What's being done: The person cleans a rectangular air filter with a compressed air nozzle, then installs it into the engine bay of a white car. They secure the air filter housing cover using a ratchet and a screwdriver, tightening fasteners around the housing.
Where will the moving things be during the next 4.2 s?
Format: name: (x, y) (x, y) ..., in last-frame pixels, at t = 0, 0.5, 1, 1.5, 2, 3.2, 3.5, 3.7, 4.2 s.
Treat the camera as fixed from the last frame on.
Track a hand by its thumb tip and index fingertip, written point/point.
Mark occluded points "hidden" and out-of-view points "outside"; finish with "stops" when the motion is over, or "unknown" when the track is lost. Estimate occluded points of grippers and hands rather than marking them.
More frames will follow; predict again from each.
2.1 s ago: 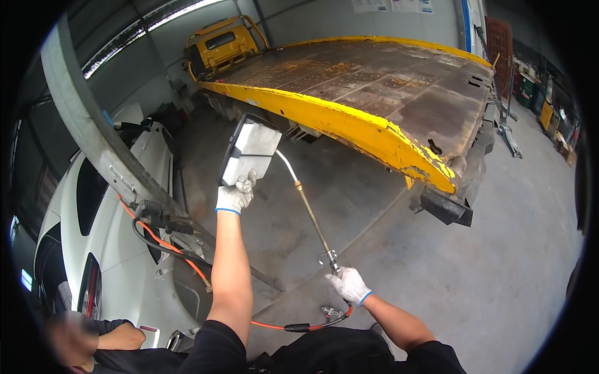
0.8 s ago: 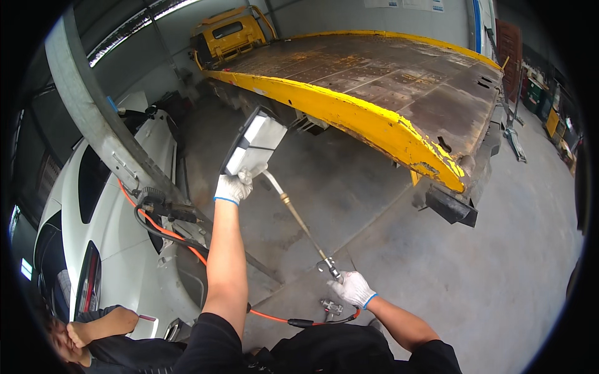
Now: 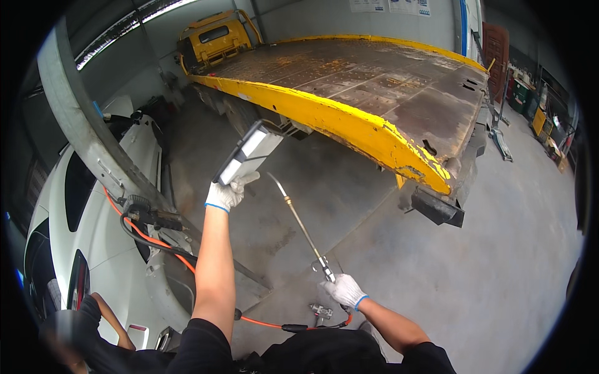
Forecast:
rectangular pleated air filter: (250, 153) (234, 148) (233, 148) (239, 155) (229, 157) (218, 146) (192, 247) (231, 308) (253, 307)
long-nozzle air blow gun with orange hose: (306, 235) (285, 243) (329, 223) (321, 214) (292, 230) (338, 207) (320, 244) (311, 267) (282, 275)
left hand: (230, 165)/(249, 165) (216, 163)/(230, 162) (209, 159)/(201, 155) (231, 167)/(223, 131) (220, 172)/(202, 140) (206, 163)/(183, 149) (200, 280)/(172, 273) (245, 337)/(213, 332) (258, 332)/(235, 326)
right hand: (319, 286)/(329, 287) (319, 295)/(333, 295) (339, 285)/(348, 292) (341, 269)/(353, 275) (330, 280)/(344, 280) (327, 261)/(328, 260) (308, 256)/(308, 261) (305, 260)/(305, 265) (297, 240)/(298, 243)

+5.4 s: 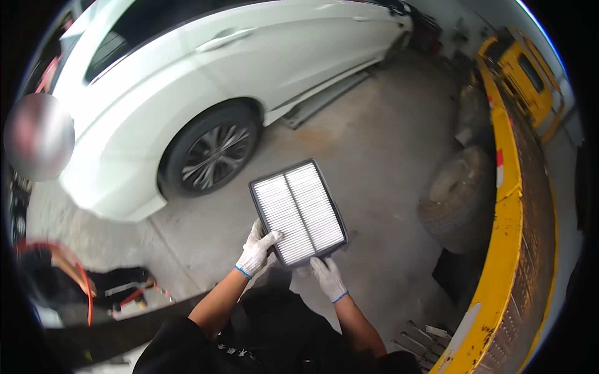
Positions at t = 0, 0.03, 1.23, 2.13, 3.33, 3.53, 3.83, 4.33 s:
rectangular pleated air filter: (298, 213) (303, 205) (423, 80) (443, 56) (440, 38) (435, 33) (431, 29) (423, 28)
left hand: (279, 234)/(273, 217) (287, 224)/(280, 208) (418, 86)/(417, 89) (437, 52)/(432, 54) (437, 36)/(432, 34) (433, 32)/(430, 32) (430, 31)/(426, 31) (417, 26)/(415, 29)
right hand: (311, 261)/(312, 254) (317, 252)/(317, 247) (438, 90)/(439, 95) (454, 63)/(454, 63) (450, 45)/(448, 44) (443, 40)/(442, 41) (437, 33)/(437, 34) (430, 27)/(429, 28)

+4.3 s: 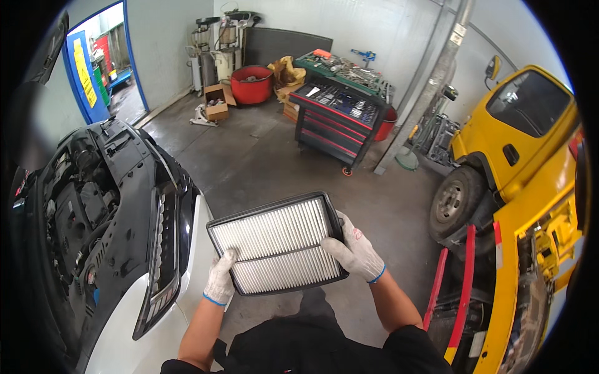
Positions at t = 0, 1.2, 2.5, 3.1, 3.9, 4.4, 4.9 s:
rectangular pleated air filter: (278, 244) (237, 101) (202, 74) (202, 69) (188, 78) (158, 95) (131, 114)
left hand: (230, 249)/(238, 242) (210, 115)/(216, 118) (193, 90)/(190, 97) (193, 84)/(190, 92) (179, 91)/(176, 98) (149, 101)/(147, 107) (114, 127)/(116, 136)
right hand: (324, 241)/(330, 209) (262, 74)/(260, 80) (201, 55)/(201, 60) (205, 52)/(203, 57) (192, 63)/(190, 66) (155, 73)/(155, 79) (128, 96)/(126, 105)

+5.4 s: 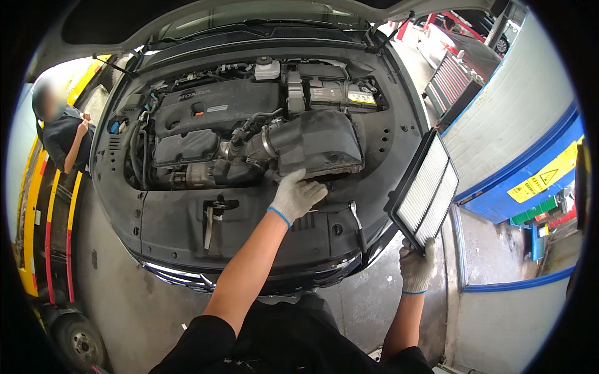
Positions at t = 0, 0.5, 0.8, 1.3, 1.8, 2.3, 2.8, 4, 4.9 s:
rectangular pleated air filter: (425, 191) (406, 208) (411, 222) (414, 197) (422, 205) (441, 234) (430, 232) (398, 210) (328, 172)
black air filter housing cover: (318, 143) (312, 130) (311, 126) (314, 132) (328, 128) (323, 130) (320, 127) (316, 129) (308, 118)
left hand: (301, 169)/(309, 179) (294, 159)/(304, 159) (299, 161)/(309, 164) (277, 163)/(281, 180) (284, 159)/(286, 179) (278, 163)/(290, 173) (281, 165)/(292, 174) (278, 154)/(291, 157) (274, 133)/(291, 140)
right hand: (432, 240)/(422, 233) (430, 241)/(422, 238) (448, 233)/(438, 231) (453, 215)/(444, 212) (456, 217)/(448, 213) (463, 210)/(459, 208) (453, 201)/(449, 201) (457, 221)/(448, 218) (337, 177)/(351, 179)

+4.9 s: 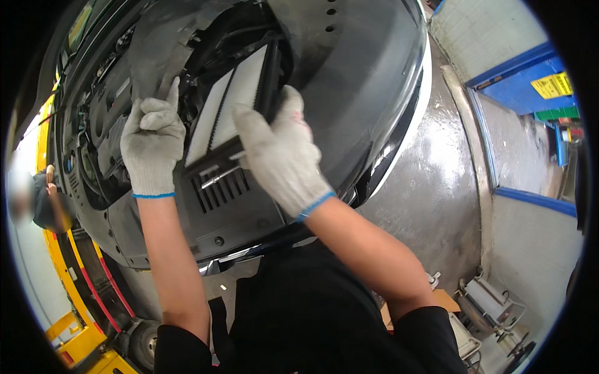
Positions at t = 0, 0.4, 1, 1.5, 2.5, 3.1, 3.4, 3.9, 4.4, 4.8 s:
rectangular pleated air filter: (233, 106) (237, 88) (351, 85) (280, 97) (256, 93) (260, 96) (262, 98) (282, 75) stops
black air filter housing cover: (173, 47) (174, 28) (172, 31) (184, 37) (178, 44) (164, 59) (172, 65) (174, 52) (184, 42) (189, 43)
left hand: (139, 98)/(178, 83) (139, 94)/(174, 82) (134, 97)/(166, 85) (141, 103)/(175, 93) (147, 103)/(186, 92) (160, 102)/(173, 103) (182, 91)/(196, 93) (180, 63)/(210, 64) (191, 52)/(230, 54) (203, 57)/(233, 65)
right hand: (241, 112)/(288, 95) (213, 120)/(247, 110) (421, 109)/(416, 80) (352, 20)/(337, 39) (265, 53)/(278, 40) (269, 56)/(267, 45) (277, 58)/(274, 48) (295, 57)/(292, 48) (298, 56)/(296, 47) (294, 58)/(292, 50)

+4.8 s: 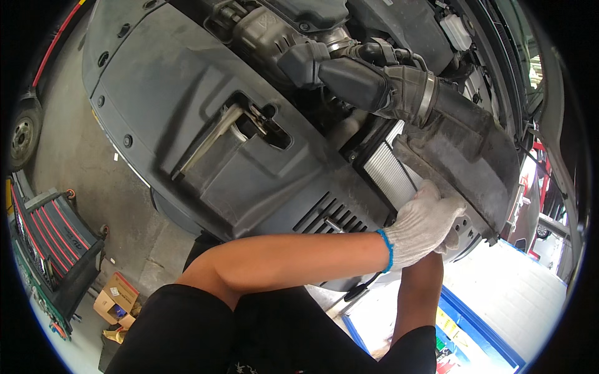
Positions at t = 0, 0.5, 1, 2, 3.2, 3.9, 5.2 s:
black air filter housing cover: (463, 164) (458, 161) (461, 165) (438, 169) (413, 155) (422, 169) (398, 159)
left hand: (456, 207)/(439, 208) (455, 207)/(435, 209) (452, 212)/(435, 210) (408, 187)/(400, 191) (381, 167)/(379, 169) (396, 184)/(394, 177) (335, 161)/(322, 150)
right hand: (414, 184)/(418, 175) (415, 187)/(418, 179) (415, 189)/(418, 181) (457, 235)/(454, 222) (407, 210)/(439, 181) (402, 210)/(436, 181) (404, 192)/(444, 164)

